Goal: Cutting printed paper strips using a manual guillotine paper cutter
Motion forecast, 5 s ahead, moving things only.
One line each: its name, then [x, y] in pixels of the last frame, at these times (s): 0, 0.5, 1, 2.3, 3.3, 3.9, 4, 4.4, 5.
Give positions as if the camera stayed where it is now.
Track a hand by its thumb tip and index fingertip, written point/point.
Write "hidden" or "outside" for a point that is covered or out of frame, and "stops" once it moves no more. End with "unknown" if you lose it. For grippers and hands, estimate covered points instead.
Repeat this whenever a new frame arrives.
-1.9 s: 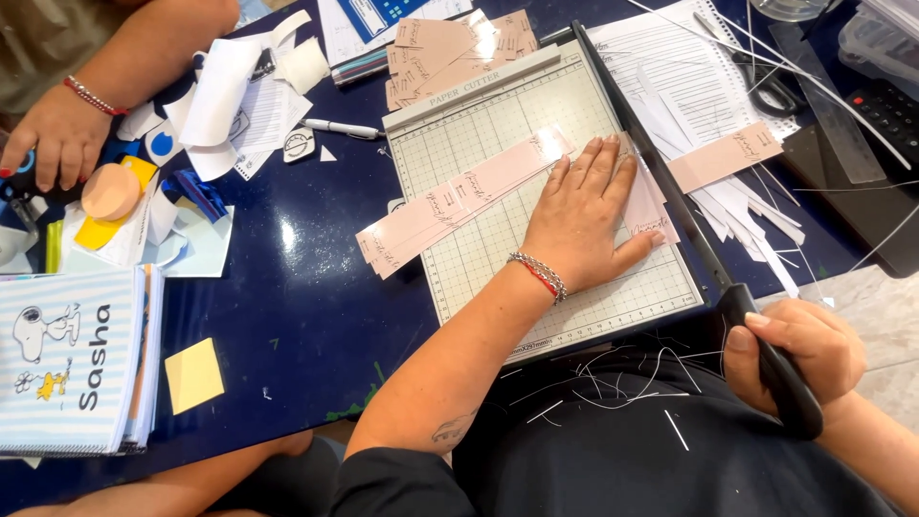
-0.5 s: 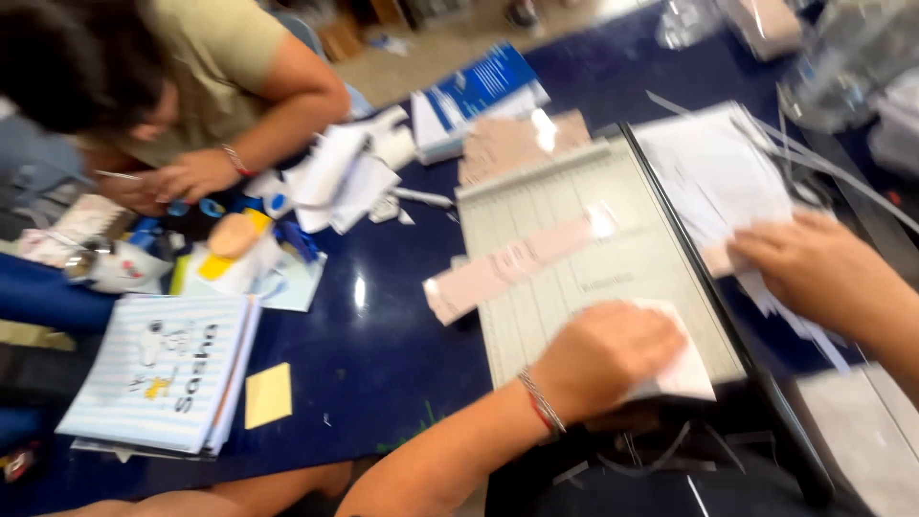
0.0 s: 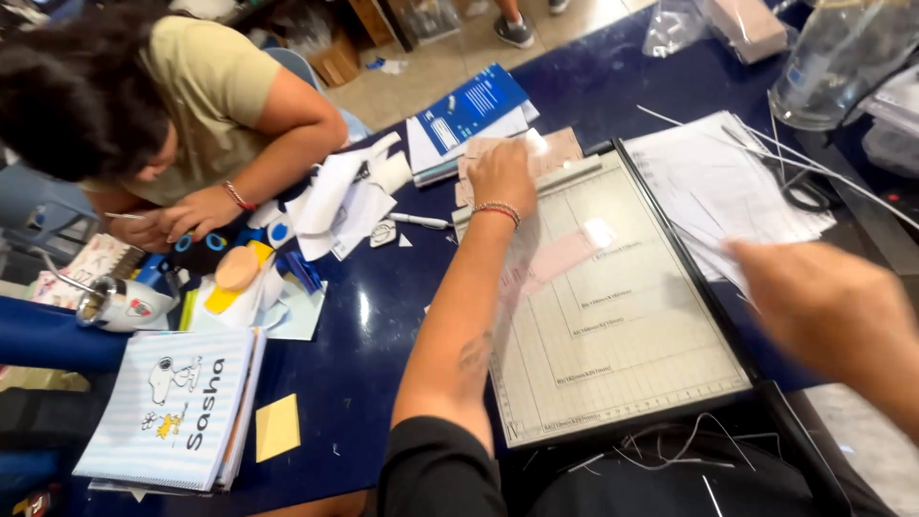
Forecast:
black paper cutter blade arm: [747, 359] [740, 356] [754, 362] [780, 293] [763, 351] stops
short pink printed label: [692, 289] [657, 313] [660, 323] [673, 311] [679, 299] stops
left hand: [519, 172]/[526, 145] [651, 317]/[631, 271] [696, 348]/[650, 277] [673, 321]/[667, 287] [695, 322]/[668, 255] stops
right hand: [751, 273]/[727, 249] [745, 347]/[721, 316] [774, 454]/[790, 412] [841, 368]/[850, 330] [799, 438]/[825, 416] stops

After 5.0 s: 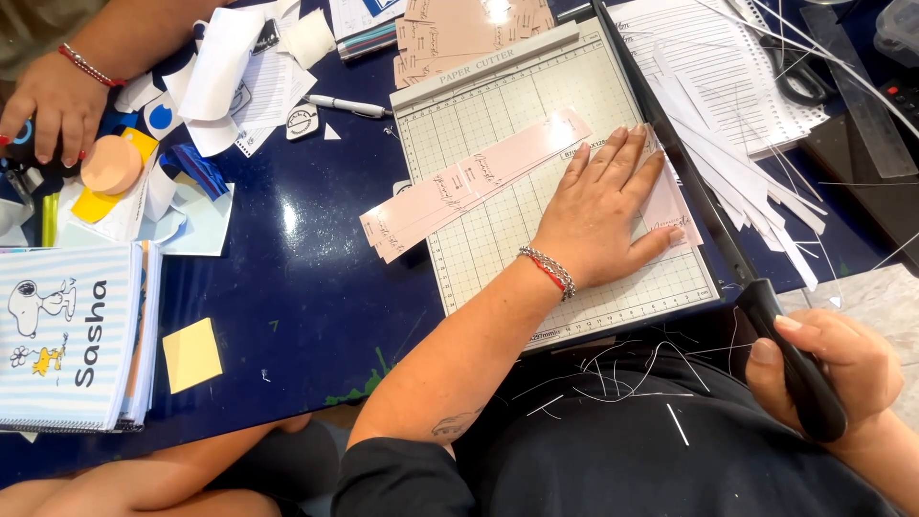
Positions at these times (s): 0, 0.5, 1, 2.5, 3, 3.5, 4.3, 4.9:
black paper cutter blade arm: [735, 258] [726, 263] [732, 259] [809, 158] [801, 169] [782, 201] [749, 243] [741, 246]
short pink printed label: [666, 194] [667, 192] [666, 201] [571, 221] [579, 221] [655, 172] [656, 165] [655, 163]
left hand: [684, 228]/[660, 149] [683, 229]/[655, 147] [681, 232]/[652, 150] [754, 276]/[769, 285] [558, 248]/[588, 203] [654, 203]/[641, 169] [664, 201]/[639, 142] [663, 198]/[637, 141]
right hand: [762, 344]/[798, 324] [751, 347]/[780, 332] [751, 336]/[786, 322] [889, 194]/[890, 158] [869, 208]/[871, 174] [829, 260]/[852, 225] [785, 317]/[792, 284] [774, 321]/[781, 294]

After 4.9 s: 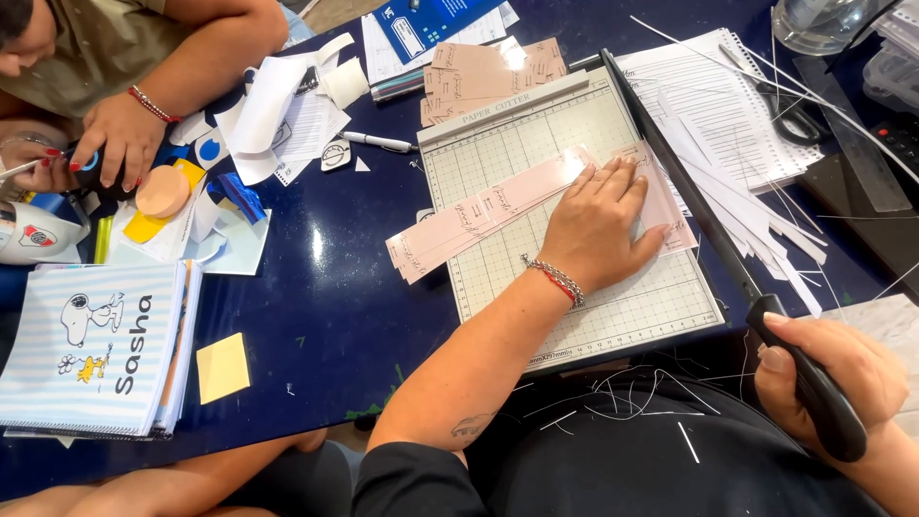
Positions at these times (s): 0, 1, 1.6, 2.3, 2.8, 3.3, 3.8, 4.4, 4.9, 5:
black paper cutter blade arm: [741, 276] [741, 277] [741, 278] [739, 280] [717, 295] [752, 261] [773, 229] [774, 223] [773, 236] [771, 241]
short pink printed label: [659, 198] [655, 199] [652, 199] [652, 199] [655, 203] [641, 263] [571, 249] [571, 249] [614, 210] [617, 210]
long pink printed strip: [488, 210] [488, 210] [488, 210] [488, 210] [488, 210] [455, 246] [441, 253] stops
left hand: [667, 230]/[642, 177] [665, 230]/[641, 178] [668, 229]/[642, 173] [676, 236]/[654, 172] [679, 240]/[655, 175] [661, 276]/[629, 226] [661, 155]/[636, 137] [709, 241]/[740, 250] [654, 269]/[646, 218] [666, 271]/[655, 216]
right hand: [775, 347]/[781, 321] [778, 351]/[787, 321] [777, 351]/[785, 322] [773, 353]/[782, 325] [745, 361]/[756, 344] [788, 337]/[796, 301] [831, 278]/[823, 250] [829, 274]/[828, 244] [817, 285]/[817, 256] [815, 288]/[814, 260]

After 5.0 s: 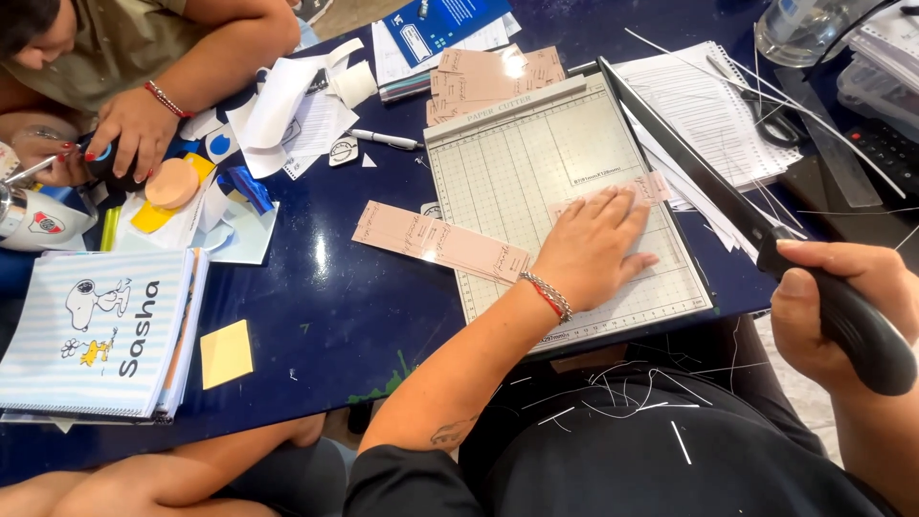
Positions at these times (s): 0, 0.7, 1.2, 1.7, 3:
black paper cutter blade arm: [755, 227] [743, 230] [725, 264] [721, 268] [710, 274]
short pink printed label: [615, 195] [608, 180] [603, 176] stops
left hand: [659, 259]/[649, 209] [670, 255]/[641, 188] stops
right hand: [795, 269]/[794, 245] [787, 285]/[784, 260] [760, 329]/[771, 307] [752, 334]/[767, 312] [737, 342]/[754, 320]

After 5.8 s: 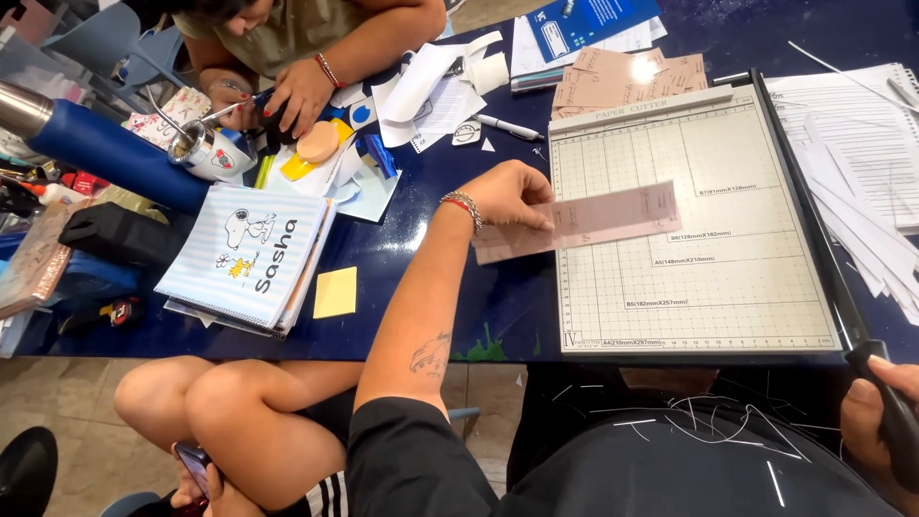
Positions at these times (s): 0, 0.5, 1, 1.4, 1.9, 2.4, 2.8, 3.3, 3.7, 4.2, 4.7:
black paper cutter blade arm: [844, 309] [850, 309] [852, 314] [909, 263] outside [910, 268] [868, 303] [850, 315] stops
long pink printed strip: [577, 221] [580, 186] [601, 136] [766, 284] [788, 264] [792, 250] [806, 229] [804, 228] stops
left hand: [550, 231]/[546, 215] [553, 192]/[559, 189] [548, 155]/[549, 157] [726, 265]/[733, 267] [829, 171]/[784, 179] [751, 309]/[748, 256] [794, 307]/[781, 231] [793, 309]/[779, 230] [793, 309]/[780, 229] [792, 315]/[795, 236] [794, 315]/[795, 236]
right hand: [857, 391]/[880, 361] [860, 397]/[882, 363] [865, 395]/[890, 356] outside outside outside [885, 372]/[895, 346] [867, 385]/[881, 362] stops

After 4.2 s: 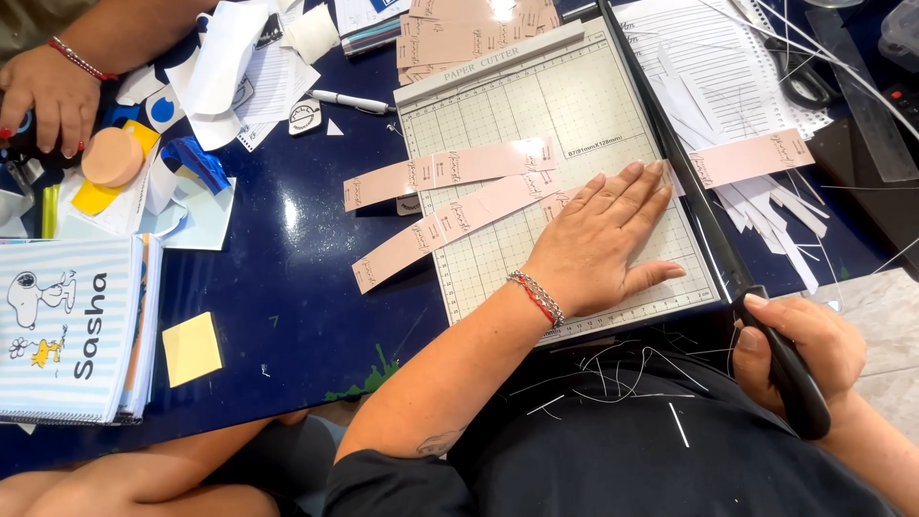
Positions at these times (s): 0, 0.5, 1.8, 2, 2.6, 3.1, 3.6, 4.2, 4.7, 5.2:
black paper cutter blade arm: [728, 261] [727, 262] [728, 259] [734, 250] [736, 264] [745, 268] [753, 239] [737, 252] [728, 259] [723, 262]
long pink printed strip: [675, 175] [672, 175] [627, 239] [625, 274] [710, 58] hidden hidden hidden hidden hidden
short pink printed label: hidden [756, 166] [756, 166] [756, 166] [756, 166] [832, 107] [617, 217] [612, 208] stops
left hand: [680, 272]/[670, 184] [682, 273]/[670, 184] [680, 308]/[694, 269] [688, 307]/[689, 309] [728, 72]/[728, 46] [818, 56]/outside [594, 241]/[576, 215] [687, 294]/[648, 206] stops
right hand: [750, 332]/[764, 302] [752, 331]/[764, 302] [754, 325]/[765, 298] [760, 324]/[765, 296] [753, 332]/[761, 301] [748, 333]/[763, 304] [780, 295]/[778, 270] [761, 317]/[775, 290] [746, 324]/[766, 303] [744, 327]/[763, 305]

